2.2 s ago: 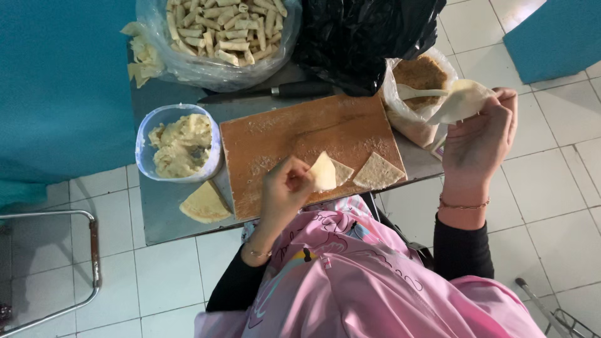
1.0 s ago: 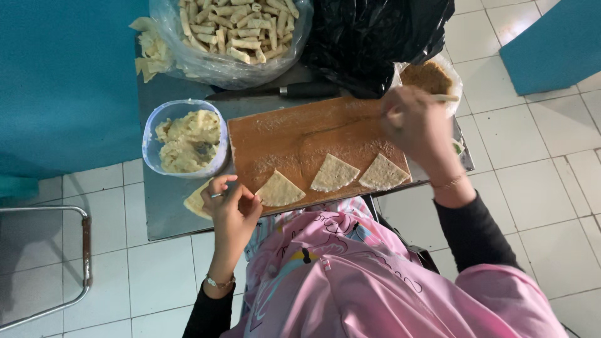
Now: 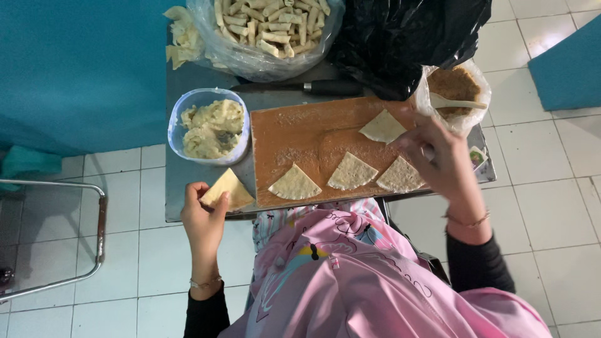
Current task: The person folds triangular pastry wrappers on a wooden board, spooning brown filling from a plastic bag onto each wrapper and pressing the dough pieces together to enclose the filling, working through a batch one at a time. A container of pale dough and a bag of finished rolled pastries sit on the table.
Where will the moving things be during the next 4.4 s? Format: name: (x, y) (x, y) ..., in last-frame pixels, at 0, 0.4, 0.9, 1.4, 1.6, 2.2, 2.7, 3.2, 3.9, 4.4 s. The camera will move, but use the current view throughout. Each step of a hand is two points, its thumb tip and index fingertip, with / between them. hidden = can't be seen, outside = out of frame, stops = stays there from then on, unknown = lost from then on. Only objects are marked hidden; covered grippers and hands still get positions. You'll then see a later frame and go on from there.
stack of pastry wrappers: (227, 192) (297, 168) (322, 164) (323, 170) (316, 176) (305, 165) (315, 170) (301, 160) (263, 156) (269, 159)
triangular pastry wrapper: hidden hidden hidden hidden hidden (324, 168) (331, 167) (322, 164) (351, 156) (357, 136)
left hand: (227, 192)/(208, 187) (295, 183)/(278, 167) (314, 192)/(305, 168) (316, 194)/(298, 165) (307, 187)/(294, 160) (305, 180)/(289, 172) (310, 184)/(297, 178) (291, 173)/(278, 175) (249, 171)/(239, 178) (255, 167)/(243, 173)
right hand: (404, 141)/(404, 115) (311, 199)/(315, 180) (322, 193)/(328, 173) (334, 177)/(331, 174) (334, 175)/(332, 169) (338, 162)/(331, 161) (331, 172)/(336, 166) (329, 177)/(335, 175) (362, 158)/(365, 156) (351, 124)/(357, 115)

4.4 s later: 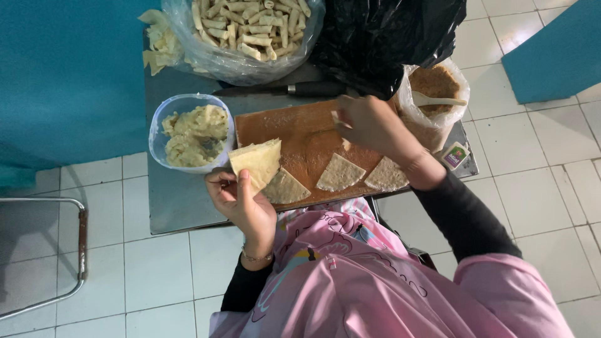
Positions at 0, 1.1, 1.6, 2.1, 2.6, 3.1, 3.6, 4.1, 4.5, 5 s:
stack of pastry wrappers: (256, 165) (262, 164) (268, 164) (276, 163) (301, 164) (307, 166) (290, 177) (243, 173) (220, 178) (224, 181)
triangular pastry wrapper: (344, 136) (315, 128) (317, 128) stops
triangular pastry wrapper: hidden hidden hidden hidden hidden hidden (319, 179) (359, 150) (318, 149) (278, 147)
left hand: (243, 172)/(230, 179) (246, 173)/(234, 177) (251, 172)/(239, 176) (263, 168)/(250, 170) (297, 184)/(284, 175) (306, 191)/(290, 181) (280, 183)/(268, 184) (224, 179)/(208, 177) (203, 182)/(186, 180) (215, 175)/(197, 166)
right hand: (336, 125)/(342, 115) (331, 138)/(334, 133) (335, 146)/(326, 140) (337, 147)/(325, 140) (309, 196)/(313, 171) (319, 191)/(317, 179) (335, 182)/(334, 176) (369, 147)/(363, 144) (285, 133)/(298, 133) (256, 133)/(270, 144)

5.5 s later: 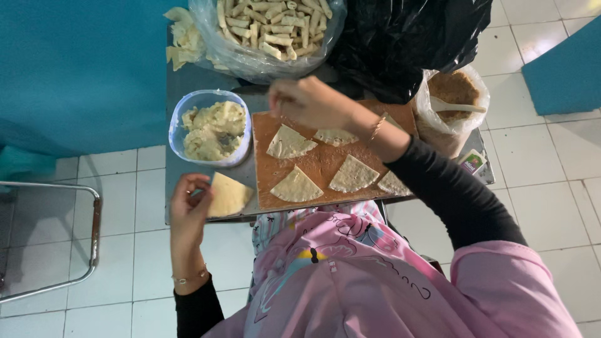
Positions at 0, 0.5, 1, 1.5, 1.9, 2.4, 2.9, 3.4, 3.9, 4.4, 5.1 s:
left hand: (214, 190)/(208, 179) (227, 176)/(214, 174) (241, 159)/(203, 159) (249, 162)/(232, 158) (231, 170)/(226, 169) (215, 175)/(208, 173) (213, 173)/(208, 172) (142, 103)/(186, 89) (156, 124)/(189, 95) (168, 128)/(180, 93) (142, 115)/(173, 89)
right hand: (279, 108)/(275, 105) (239, 139)/(224, 127) (237, 139)/(228, 129) (242, 119)/(230, 111) (242, 134)/(224, 125) (234, 121)/(217, 113) (214, 130)/(195, 117) (233, 109)/(219, 98) (250, 147)/(251, 142) (260, 157)/(251, 144) (293, 105)/(282, 91)

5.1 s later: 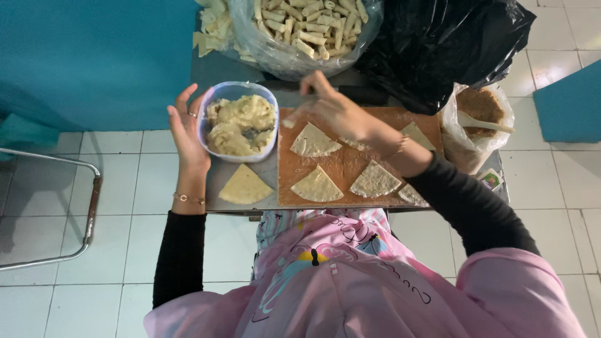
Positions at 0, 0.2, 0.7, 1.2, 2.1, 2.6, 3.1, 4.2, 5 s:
left hand: (163, 98)/(194, 75) (165, 100)/(181, 81) (323, 174)/(312, 149) (320, 171)/(310, 147) (318, 167)/(313, 146) (356, 176)/(345, 144) (364, 171)/(356, 144) (364, 170)/(355, 144) (390, 173)/(392, 145)
right hand: (314, 105)/(305, 90) (341, 103)/(336, 102) (321, 152)/(315, 129) (316, 152)/(306, 128) (322, 145)/(320, 126) (377, 123)/(374, 113) (366, 145)/(361, 116) (374, 137)/(371, 115) (409, 146)/(417, 122)

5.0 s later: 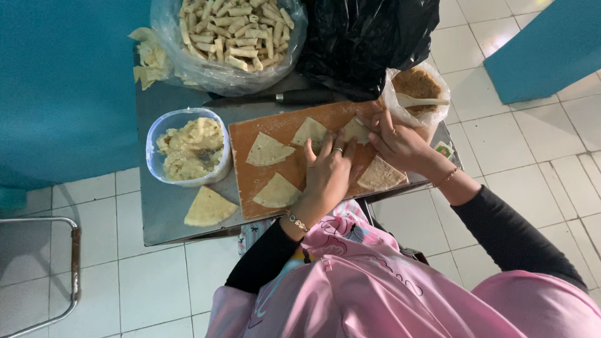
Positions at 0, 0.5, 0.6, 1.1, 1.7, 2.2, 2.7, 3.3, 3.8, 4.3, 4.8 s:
left hand: (357, 164)/(353, 137) (358, 162)/(355, 139) (355, 162)/(354, 138) (357, 164)/(354, 139) (369, 189)/(368, 165) (375, 202)/(375, 180) (374, 203)/(376, 180) (373, 204)/(376, 182) (356, 209)/(355, 187) (343, 207)/(342, 184) (342, 205)/(342, 182)
right hand: (369, 135)/(372, 111) (372, 144)/(375, 123) (369, 146)/(374, 126) (369, 153)/(360, 115) (413, 164)/(403, 157) (380, 197)/(385, 168) (389, 200)/(381, 172) (379, 196)/(385, 166) (366, 174)/(364, 150) (347, 181)/(333, 157) (345, 187)/(333, 160)

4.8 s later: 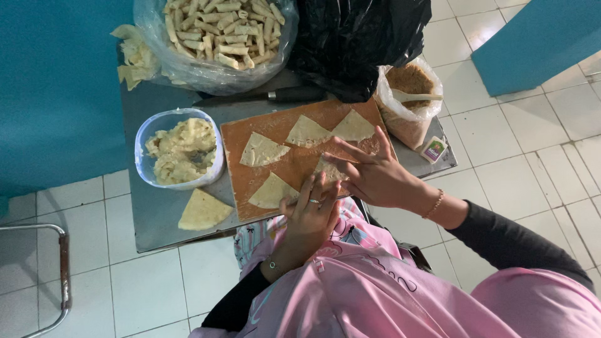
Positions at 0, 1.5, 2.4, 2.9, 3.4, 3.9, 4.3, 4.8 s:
left hand: (337, 202)/(337, 180) (284, 212)/(280, 200) stops
right hand: (340, 184)/(328, 158) (298, 198)/(286, 180) (300, 207)/(291, 187) (299, 206)/(295, 186) (299, 226)/(298, 201) (298, 208)/(280, 182) (298, 203)/(283, 181) (310, 200)/(299, 189)

